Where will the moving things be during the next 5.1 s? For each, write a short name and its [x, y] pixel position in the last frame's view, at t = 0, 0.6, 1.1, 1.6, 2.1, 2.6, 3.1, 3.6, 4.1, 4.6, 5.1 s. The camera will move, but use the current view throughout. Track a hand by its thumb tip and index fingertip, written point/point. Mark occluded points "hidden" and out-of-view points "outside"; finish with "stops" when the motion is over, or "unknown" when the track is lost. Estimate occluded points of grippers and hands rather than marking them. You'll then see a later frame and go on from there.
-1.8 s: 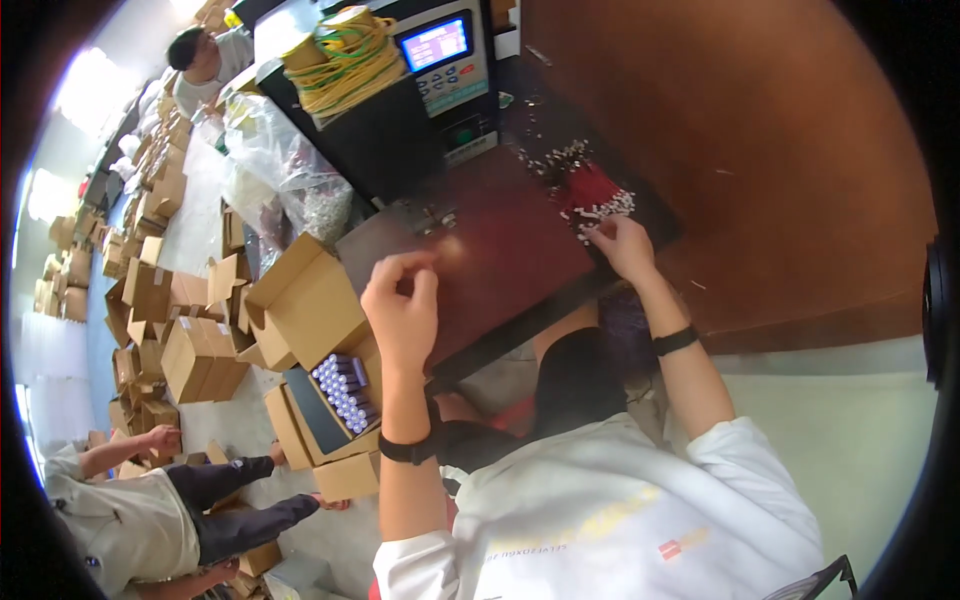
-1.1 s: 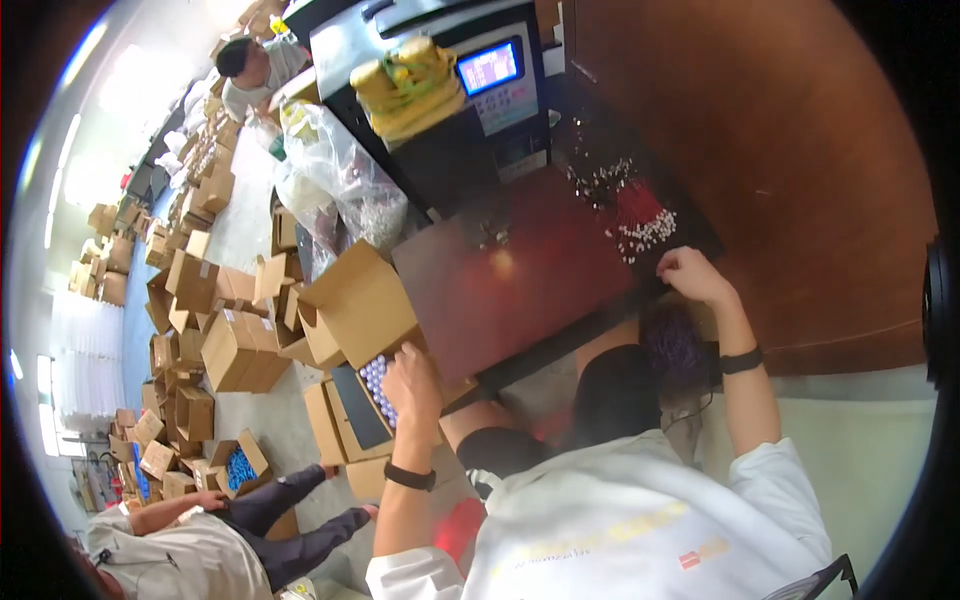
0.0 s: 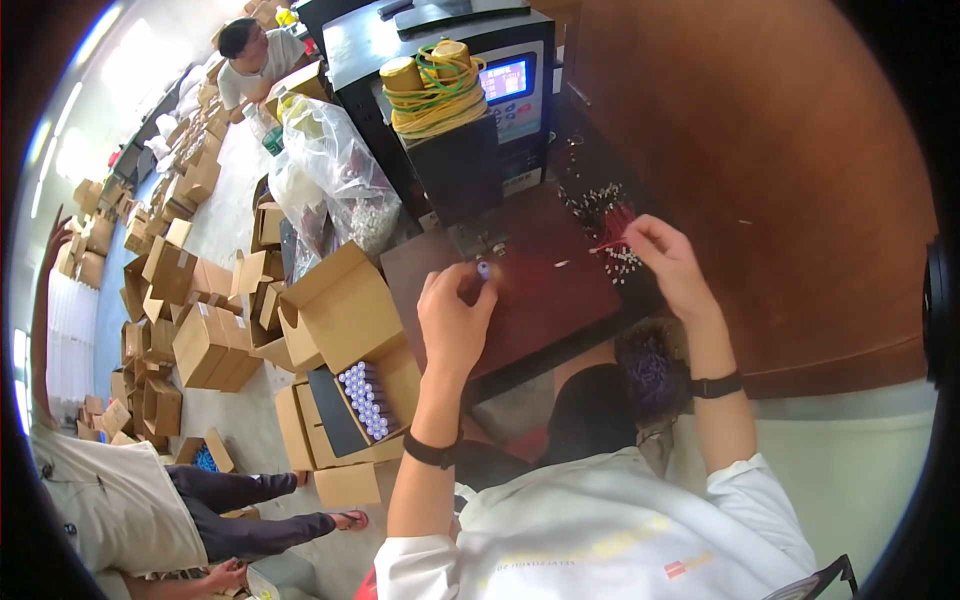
purple cylindrical battery: [483, 273] [492, 264] [492, 263] [490, 272] [493, 259] [494, 263] [596, 279] [673, 294] hidden hidden hidden
red lead wire with white connector: [591, 250] [545, 235] [544, 233] [544, 236] [522, 244] [524, 244] [617, 262] [688, 281] hidden hidden hidden
left hand: [489, 282]/[472, 271] [494, 275]/[476, 266] [495, 273]/[480, 272] [497, 276]/[479, 270] [500, 268]/[488, 274] [500, 270]/[490, 273] [505, 274]/[490, 274] [495, 267]/[489, 264] [464, 257]/[468, 258] [463, 323]/[458, 317] [372, 381]/[354, 383]
right hand: [628, 236]/[625, 239] [564, 230]/[562, 233] [564, 227]/[563, 231] [566, 230]/[562, 232] [531, 239]/[529, 241] [537, 238]/[534, 240] [542, 242]/[546, 243] [703, 267]/[697, 275] [687, 344]/[688, 343] [652, 375]/[648, 376] [619, 397]/[618, 396]

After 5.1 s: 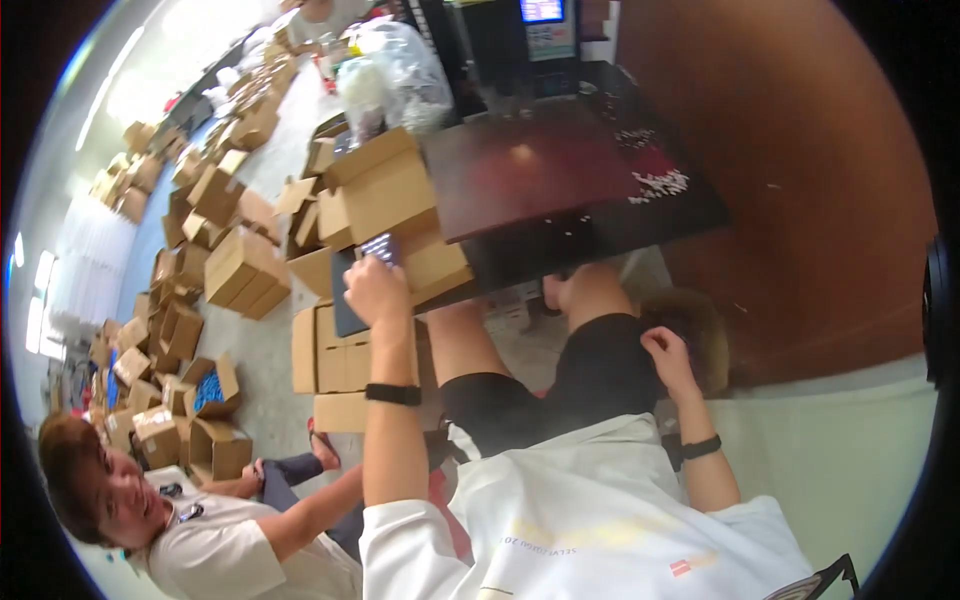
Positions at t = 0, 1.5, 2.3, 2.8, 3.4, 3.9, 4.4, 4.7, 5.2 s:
purple cylindrical battery: hidden hidden hidden hidden hidden [410, 264] [411, 254] [472, 153] [521, 143]
red lead wire with white connector: hidden hidden hidden [675, 208] [683, 168] [588, 141] [562, 135] [569, 126] [565, 124]
left hand: [394, 268]/[377, 267] [421, 257]/[412, 254] [577, 484]/[550, 378] [422, 429]/[478, 435] [399, 278]/[381, 276] [400, 271]/[385, 274] [409, 256]/[398, 256] [476, 163]/[468, 159] [525, 152]/[507, 150]
right hand: [644, 339]/[643, 340] [689, 211]/[675, 182] [693, 196]/[691, 197] [695, 212]/[686, 211] [699, 170]/[694, 172] [614, 144]/[609, 148] [571, 134]/[569, 132] [581, 125]/[578, 121] [577, 124]/[574, 118]

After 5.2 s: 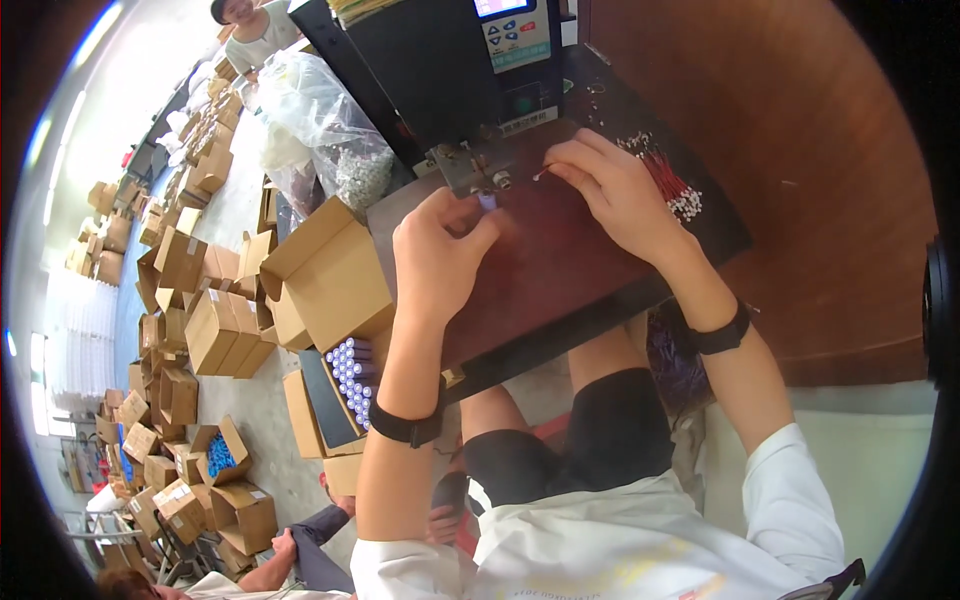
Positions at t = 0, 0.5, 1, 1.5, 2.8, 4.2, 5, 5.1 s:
purple cylindrical battery: [487, 202] [488, 199] [468, 213] [457, 215] [487, 205] hidden hidden hidden
red lead wire with white connector: [545, 171] [544, 169] [544, 187] [552, 170] [512, 190] hidden hidden hidden
purple cylindrical battery: hidden hidden hidden hidden hidden [349, 366] [347, 347] [352, 338]
left hand: [495, 217]/[471, 214] [498, 212]/[475, 206] [471, 216]/[462, 207] [462, 215]/[459, 209] [501, 219]/[482, 212] [359, 365]/[343, 357] [357, 350]/[342, 351] [353, 341]/[339, 346]
right hand: [561, 169]/[557, 159] [558, 165]/[556, 158] [554, 194]/[553, 184] [561, 173]/[562, 178] [523, 191]/[527, 198] [666, 240]/[667, 221] [665, 247]/[673, 242] [663, 245]/[671, 242]

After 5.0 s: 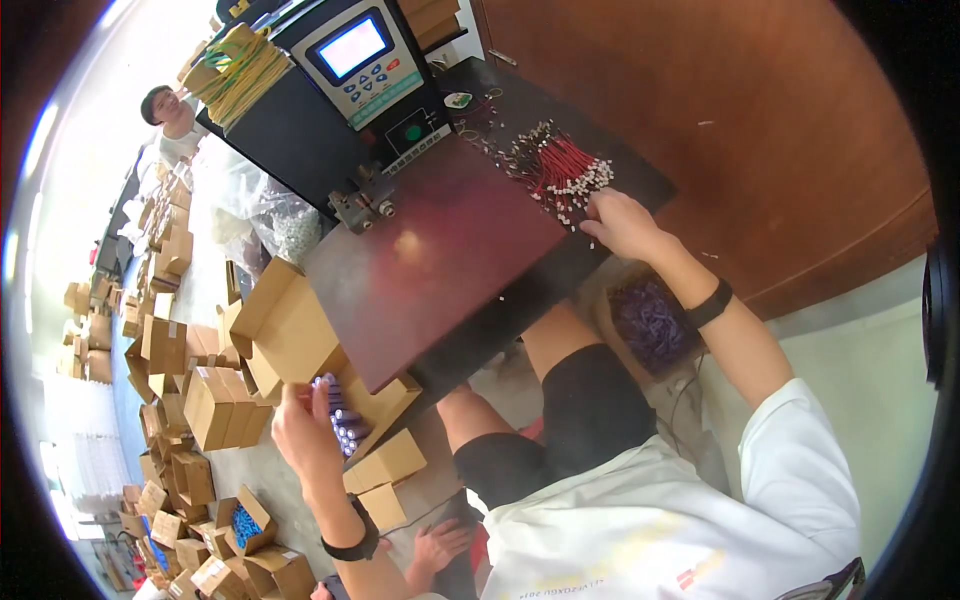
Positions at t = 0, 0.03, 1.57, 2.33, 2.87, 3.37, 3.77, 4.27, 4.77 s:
purple cylindrical battery: [318, 388] [320, 379] [378, 282] [403, 235] [403, 231] [397, 233] [377, 247] [404, 228] [401, 231]
red lead wire with white connector: hidden hidden [617, 187] [456, 201] [453, 198] [443, 199] [421, 214] [417, 212] [412, 214]
left hand: [327, 389]/[315, 394] [321, 382]/[311, 388] [395, 283]/[382, 277] [411, 245]/[395, 242] [416, 243]/[399, 245] [410, 239]/[390, 247] [393, 243]/[380, 240] [418, 235]/[400, 231] [418, 236]/[398, 230]
right hand: [590, 226]/[598, 219] [589, 225]/[597, 220] [623, 167]/[624, 175] [454, 190]/[461, 200] [452, 185]/[463, 195] [448, 191]/[453, 202] [424, 212]/[430, 220] [421, 208]/[423, 216] [416, 211]/[420, 219]

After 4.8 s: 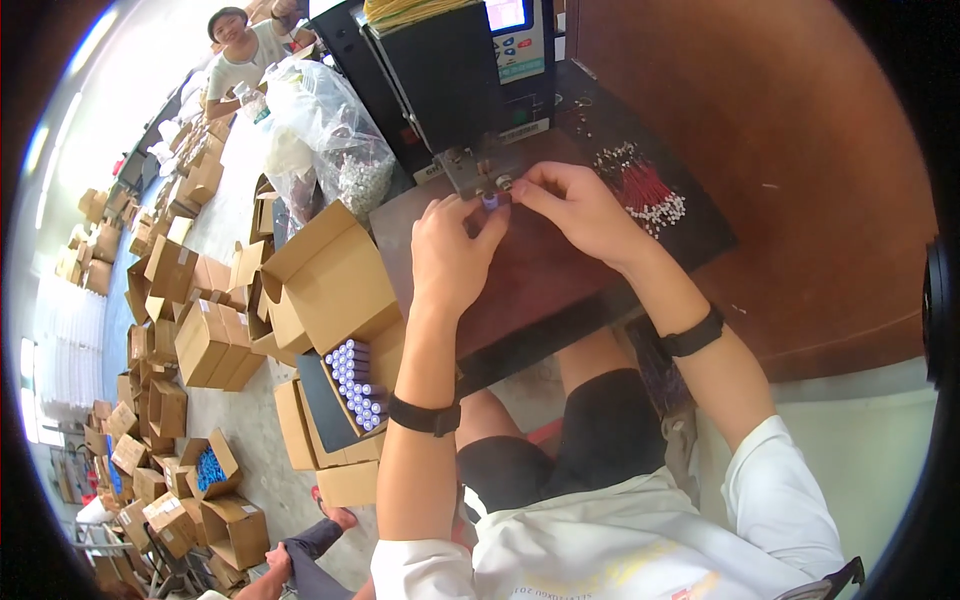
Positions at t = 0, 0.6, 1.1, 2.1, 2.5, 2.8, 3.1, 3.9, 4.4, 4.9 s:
purple cylindrical battery: [489, 204] [724, 296] hidden hidden hidden hidden hidden hidden hidden hidden
red lead wire with white connector: [509, 190] [741, 310] hidden hidden hidden hidden hidden hidden hidden hidden
purple cylindrical battery: hidden hidden hidden [354, 346] [422, 263] [459, 247] [469, 240] [489, 201] stops
red lead wire with white connector: hidden hidden hidden hidden [661, 190] [581, 215] [591, 219] [570, 210] [570, 210] [554, 187]
left hand: [507, 214]/[484, 202] [487, 230]/[493, 212] [468, 252]/[471, 230] [359, 341]/[346, 340] [428, 268]/[410, 253] [472, 259]/[454, 246] [475, 253]/[457, 238] [494, 217]/[474, 205] [499, 220]/[478, 206] [492, 217]/[472, 211]
right hand: [515, 188]/[513, 197] [734, 261]/[741, 269] [641, 263]/[647, 244] [698, 231]/[696, 230] [690, 181]/[682, 195] [609, 202]/[592, 202] [617, 201]/[606, 216] [586, 192]/[592, 210] [586, 191]/[588, 208] [569, 179]/[572, 198]

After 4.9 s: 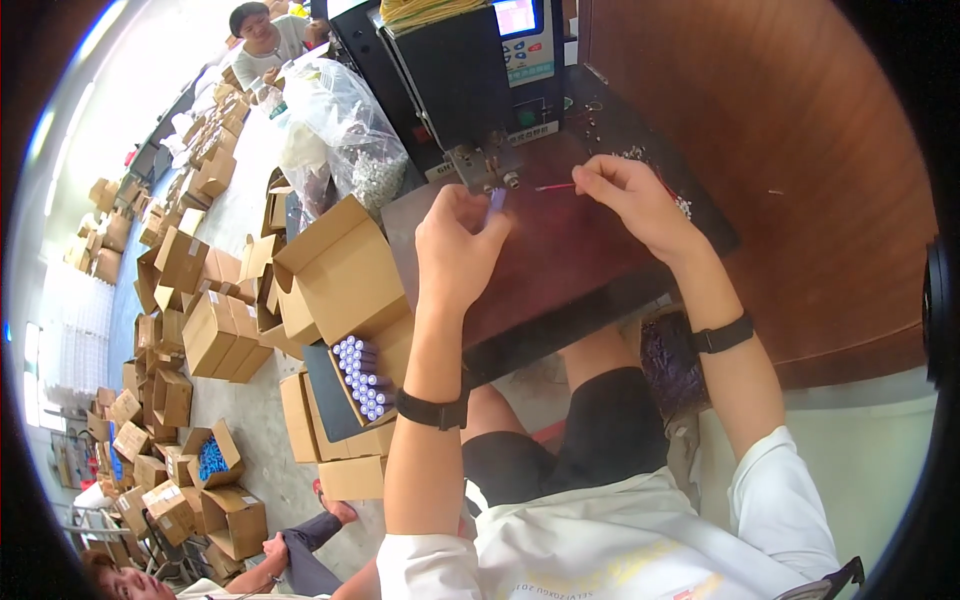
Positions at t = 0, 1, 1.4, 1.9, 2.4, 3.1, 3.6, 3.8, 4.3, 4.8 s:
purple cylindrical battery: [495, 204] [500, 200] [496, 200] [695, 262] hidden hidden hidden hidden hidden hidden
red lead wire with white connector: [559, 186] [523, 187] [521, 185] [719, 260] hidden hidden hidden hidden hidden hidden
purple cylindrical battery: hidden hidden hidden hidden hidden hidden [362, 351] [351, 318] [467, 227] [495, 199]
red lead wire with white connector: hidden hidden hidden hidden hidden [681, 235] [690, 227] [688, 192] [565, 179] [552, 184]
left hand: [498, 214]/[479, 208] [511, 215]/[492, 206] [508, 214]/[485, 204] [492, 223]/[496, 210] [497, 226]/[500, 213] [384, 299]/[384, 292] [370, 348]/[355, 340] [357, 323]/[348, 321] [475, 240]/[455, 229] [500, 215]/[481, 209]
right hand: [574, 178]/[577, 197] [536, 181]/[540, 184] [536, 182]/[540, 185] [730, 244]/[731, 256] [655, 239]/[663, 233] [698, 244]/[686, 233] [710, 219]/[706, 223] [702, 187]/[699, 194] [582, 170]/[574, 177] [567, 175]/[565, 178]

